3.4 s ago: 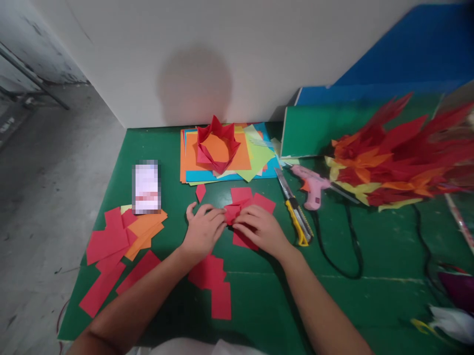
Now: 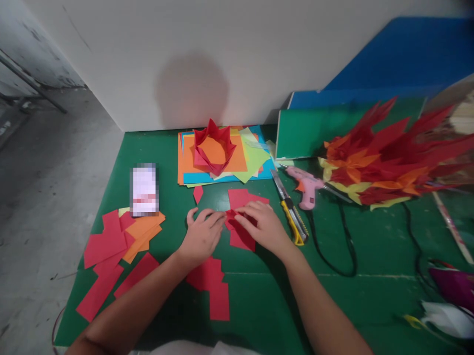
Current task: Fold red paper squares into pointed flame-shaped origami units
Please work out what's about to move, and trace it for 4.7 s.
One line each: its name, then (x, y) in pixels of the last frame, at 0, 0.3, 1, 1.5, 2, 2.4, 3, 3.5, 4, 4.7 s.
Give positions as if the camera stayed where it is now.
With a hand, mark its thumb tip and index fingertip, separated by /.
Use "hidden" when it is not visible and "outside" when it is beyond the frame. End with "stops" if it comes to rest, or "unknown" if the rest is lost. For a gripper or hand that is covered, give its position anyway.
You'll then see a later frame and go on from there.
right hand: (235, 216)/(234, 214) (234, 214)/(233, 215) (233, 218)/(232, 220) (232, 219)/(229, 219) (233, 219)/(229, 220) (234, 220)/(228, 221) (233, 220)/(229, 222) (232, 220)/(227, 222) (238, 222)/(232, 222) (239, 220)/(237, 223)

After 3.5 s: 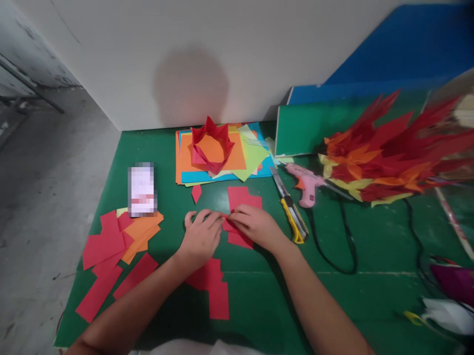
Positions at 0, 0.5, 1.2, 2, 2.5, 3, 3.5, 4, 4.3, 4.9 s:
right hand: (231, 219)/(226, 221) (237, 220)/(231, 221) (238, 219)/(236, 221) (243, 218)/(236, 221) (243, 219)/(231, 218) (250, 215)/(242, 219) (239, 217)/(227, 212) (237, 213)/(232, 212) (226, 227)/(230, 210) (230, 222)/(227, 223)

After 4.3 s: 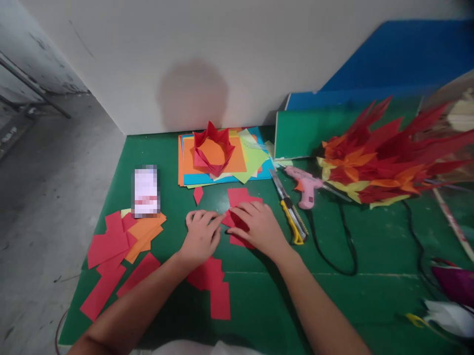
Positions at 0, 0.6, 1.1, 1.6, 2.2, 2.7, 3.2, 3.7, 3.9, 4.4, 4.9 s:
red folded origami paper: (232, 218) (230, 214) (229, 214) (229, 215) (230, 215) (230, 215) (230, 215) (229, 215) (230, 214) (228, 215) (233, 198)
left hand: (217, 226)/(227, 217) (224, 224)/(224, 221) (222, 220)/(224, 222) (223, 220)/(224, 222) (224, 221)/(224, 221) (223, 221)/(224, 222) (222, 220)/(223, 222) (219, 220)/(224, 222) (219, 219)/(224, 221) (219, 219)/(222, 221) (226, 195)/(218, 191)
right hand: (228, 228)/(231, 212) (232, 222)/(228, 224) (229, 219)/(225, 220) (229, 216)/(227, 217) (231, 217)/(228, 216) (235, 218)/(231, 218) (234, 216)/(232, 217) (232, 215)/(225, 206) (231, 216)/(225, 206) (233, 214)/(230, 216) (232, 202)/(238, 191)

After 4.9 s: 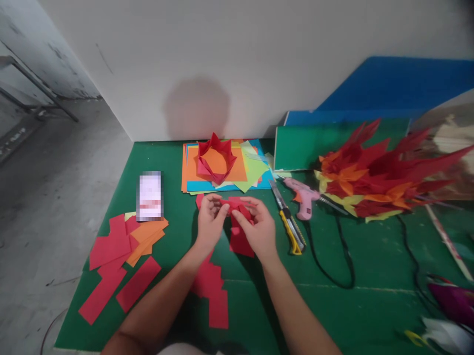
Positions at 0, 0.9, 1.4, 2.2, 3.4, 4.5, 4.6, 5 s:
red folded origami paper: (234, 206) (232, 222) stops
left hand: (228, 203)/(219, 199) (224, 208)/(219, 211) (231, 214)/(224, 213) (234, 215)/(224, 224) (233, 215)/(225, 219) (230, 211)/(224, 221) (230, 212)/(224, 221) (231, 214)/(231, 217)
right hand: (233, 210)/(239, 200) (226, 227)/(230, 216) (232, 218)/(236, 226) (236, 219)/(233, 219) (236, 223)/(227, 216) (235, 222)/(230, 219) (236, 220)/(232, 219) (236, 219)/(237, 221)

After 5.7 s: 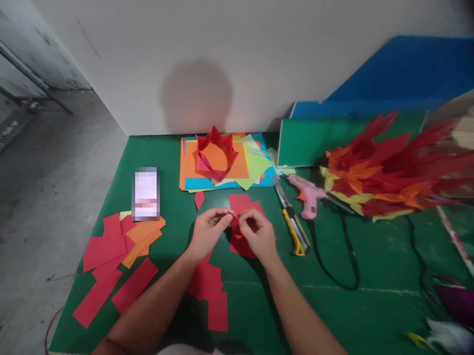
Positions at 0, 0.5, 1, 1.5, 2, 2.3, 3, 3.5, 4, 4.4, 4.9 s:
left hand: (233, 215)/(231, 214) (234, 218)/(235, 218) (236, 218)/(230, 219) (237, 218)/(233, 220) (231, 219)/(231, 221) (230, 218)/(231, 222) (231, 216)/(231, 223) (227, 212)/(226, 216) (226, 211)/(223, 215) (222, 211)/(218, 215) (213, 210)/(221, 216)

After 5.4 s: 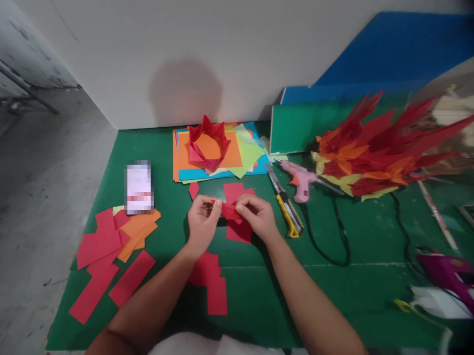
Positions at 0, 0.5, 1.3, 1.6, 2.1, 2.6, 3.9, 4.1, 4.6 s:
red folded origami paper: (229, 211) (231, 215) (234, 208) (233, 207) (234, 218) (233, 218) (242, 210) (242, 212) (246, 212)
left hand: (220, 200)/(214, 205) (225, 206)/(219, 203) (232, 212)/(226, 215) (228, 213)/(218, 209) (228, 220)/(231, 218) (227, 220)/(229, 223) (228, 217)/(220, 214) stops
right hand: (235, 205)/(238, 212) (235, 204)/(237, 211) (235, 213)/(233, 210) (231, 218)/(226, 217) (233, 218)/(231, 219) (232, 218)/(232, 219) (232, 215)/(247, 196) (233, 216)/(242, 193) (240, 213)/(253, 196)

